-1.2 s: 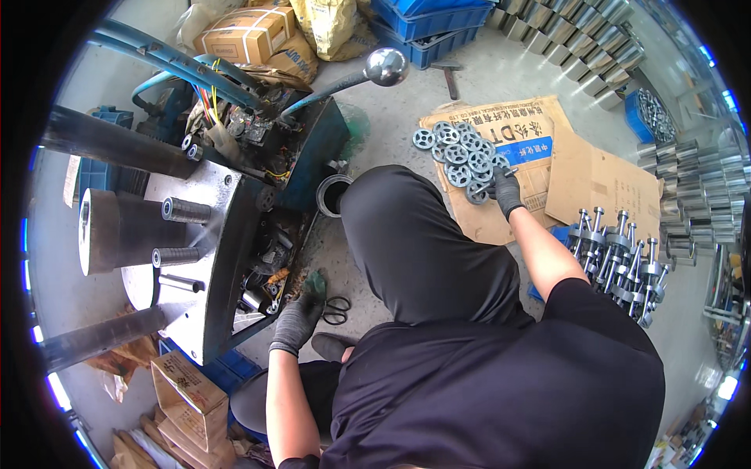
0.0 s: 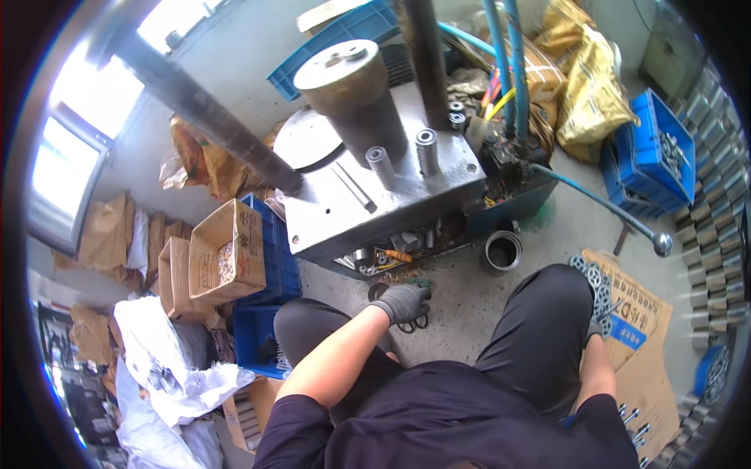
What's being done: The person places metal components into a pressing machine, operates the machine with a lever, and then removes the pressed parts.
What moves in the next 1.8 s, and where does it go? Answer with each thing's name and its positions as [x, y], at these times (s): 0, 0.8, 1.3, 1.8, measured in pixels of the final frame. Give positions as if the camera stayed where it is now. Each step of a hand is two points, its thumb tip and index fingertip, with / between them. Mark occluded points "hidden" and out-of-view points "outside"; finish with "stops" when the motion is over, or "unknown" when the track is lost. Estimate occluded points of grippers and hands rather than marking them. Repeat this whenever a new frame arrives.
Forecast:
metal shaft assembly with discs: hidden hidden [541, 213] [412, 252]
left hand: [426, 308]/[425, 297] [436, 305]/[434, 293] [474, 274]/[472, 247] [433, 268]/[437, 265]
right hand: [582, 322]/[579, 326] [581, 328]/[584, 315] [540, 244]/[540, 232] [532, 235]/[524, 213]

